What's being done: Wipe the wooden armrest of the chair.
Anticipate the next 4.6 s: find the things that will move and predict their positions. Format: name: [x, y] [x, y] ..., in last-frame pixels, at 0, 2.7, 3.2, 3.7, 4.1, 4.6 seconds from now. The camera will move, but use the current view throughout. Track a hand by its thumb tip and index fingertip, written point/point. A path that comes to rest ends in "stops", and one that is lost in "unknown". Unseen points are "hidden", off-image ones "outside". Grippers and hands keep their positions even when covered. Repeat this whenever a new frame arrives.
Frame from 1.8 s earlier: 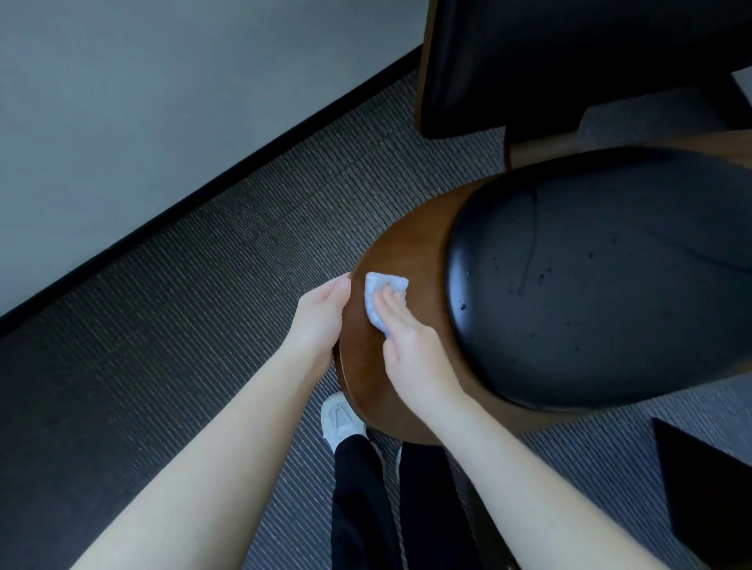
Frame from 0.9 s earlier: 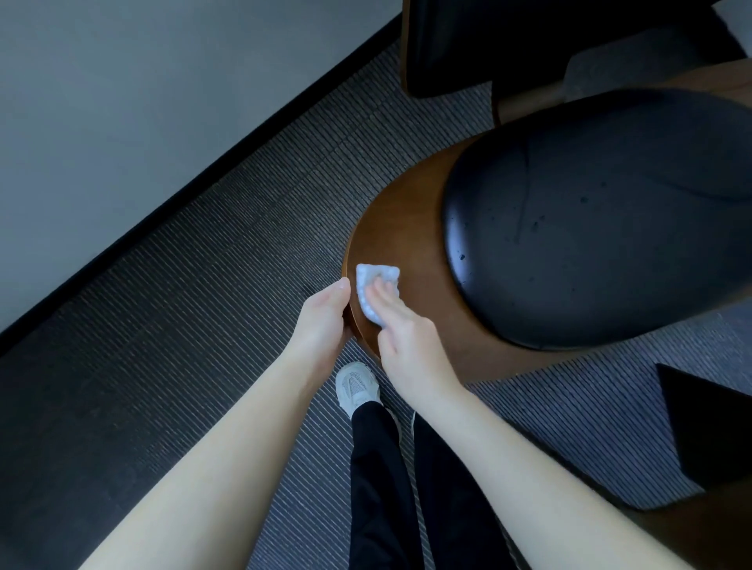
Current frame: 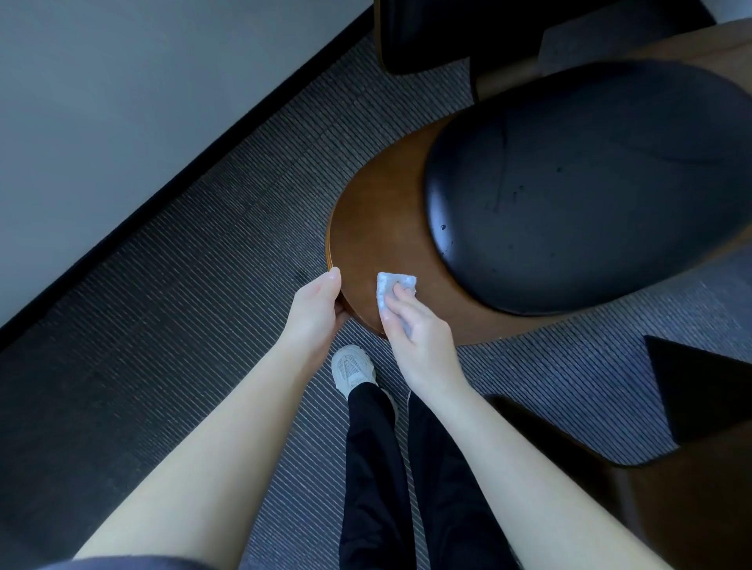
small pale blue cloth: [395, 293] hidden hidden [416, 287] [402, 264] [363, 257]

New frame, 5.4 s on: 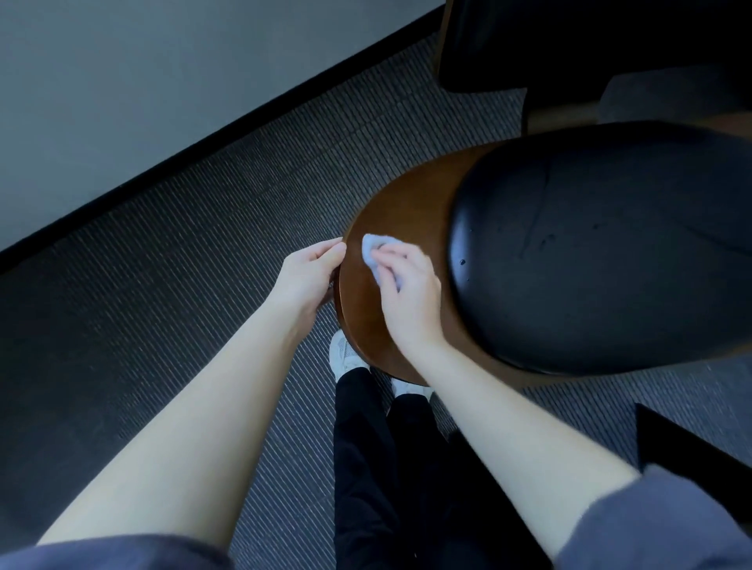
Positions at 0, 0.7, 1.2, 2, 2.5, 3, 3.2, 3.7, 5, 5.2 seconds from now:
small pale blue cloth: [378, 253] [428, 186] [457, 165] [461, 164] [437, 180] [429, 222] [430, 241] [420, 213] [402, 252] [449, 320]
left hand: [344, 247]/[356, 240] [358, 208]/[368, 193] [370, 194]/[383, 182] [370, 194]/[383, 180] [369, 192]/[382, 180] [358, 201]/[364, 190] [352, 213]/[359, 198] [350, 215]/[360, 199] [355, 223]/[351, 207] [354, 231]/[347, 210]
right hand: [383, 267]/[373, 255] [436, 188]/[425, 189] [470, 150]/[462, 160] [465, 149]/[468, 151] [442, 186]/[434, 188] [441, 231]/[431, 241] [446, 252]/[436, 262] [432, 225]/[419, 227] [404, 269]/[397, 266] [451, 330]/[443, 326]

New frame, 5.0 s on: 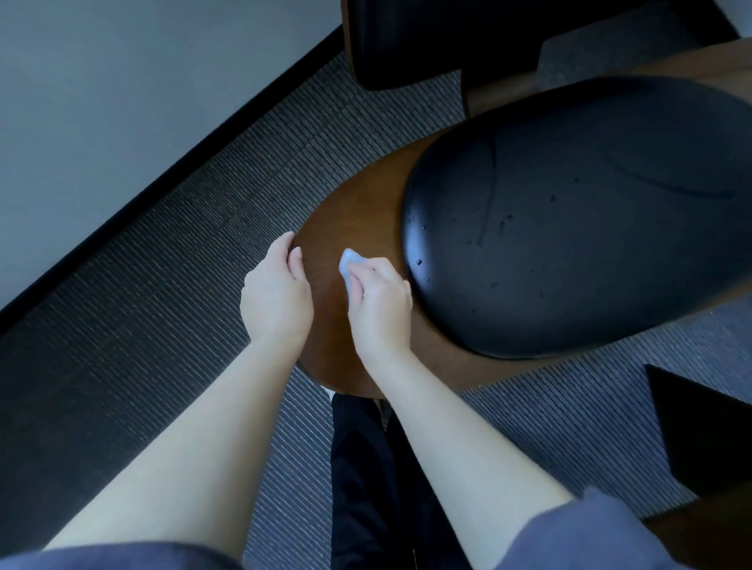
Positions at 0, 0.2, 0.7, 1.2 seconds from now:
small pale blue cloth: [351, 266] [413, 326] [382, 289] [447, 348]
right hand: [357, 282]/[349, 281] [416, 337]/[408, 334] [385, 303]/[374, 301] [451, 355]/[436, 355]

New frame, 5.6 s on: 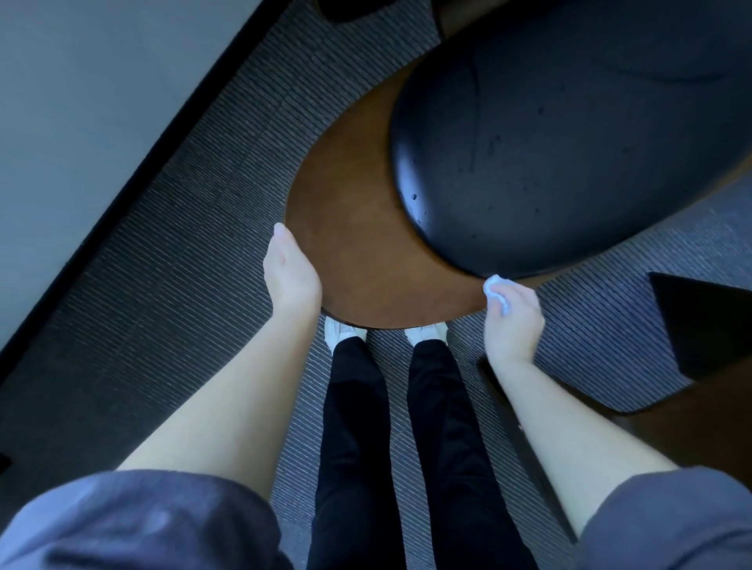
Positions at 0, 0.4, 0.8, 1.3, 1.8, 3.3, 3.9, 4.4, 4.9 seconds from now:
small pale blue cloth: hidden hidden hidden [342, 257] [308, 223] [349, 108] [375, 105] [397, 92] [396, 89]

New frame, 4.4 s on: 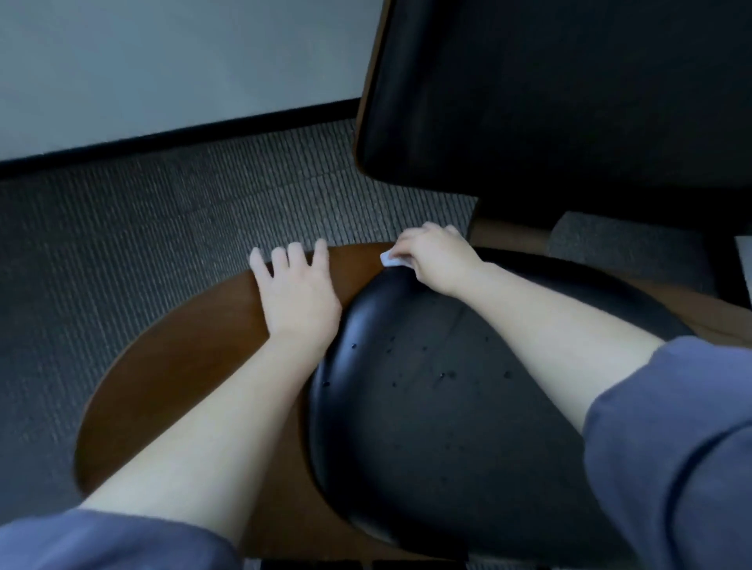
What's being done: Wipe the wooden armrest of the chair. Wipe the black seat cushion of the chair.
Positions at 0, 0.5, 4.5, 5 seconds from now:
small pale blue cloth: [395, 259] [397, 255] hidden [360, 452]
left hand: [315, 280]/[313, 240] [295, 316]/[297, 264] unknown

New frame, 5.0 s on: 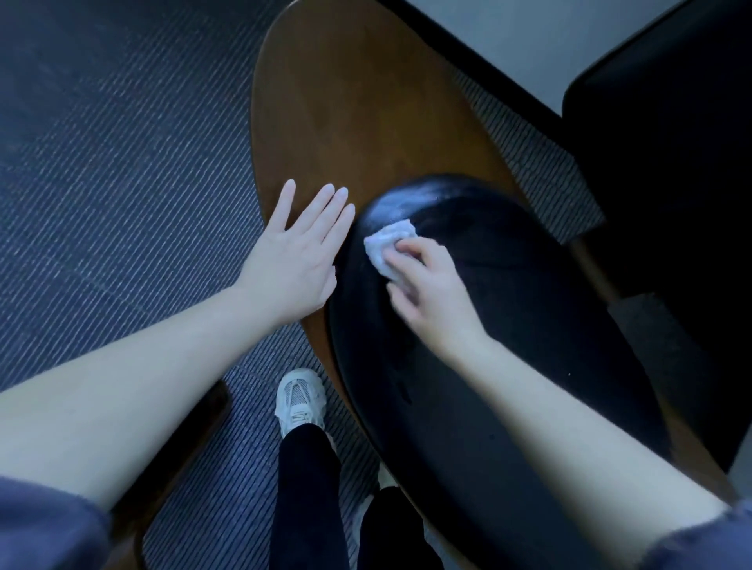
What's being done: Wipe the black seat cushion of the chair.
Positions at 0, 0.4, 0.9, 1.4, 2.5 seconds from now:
small pale blue cloth: [390, 249] [399, 242] [427, 251] [451, 281] [456, 280]
left hand: [326, 262]/[340, 203] [357, 298]/[361, 197] [376, 232]/[389, 190] [458, 231]/[459, 239] [437, 261]/[412, 275]
right hand: [406, 282]/[395, 254] [414, 248]/[408, 245] [436, 241]/[445, 204] [460, 256]/[470, 230] [483, 279]/[486, 281]

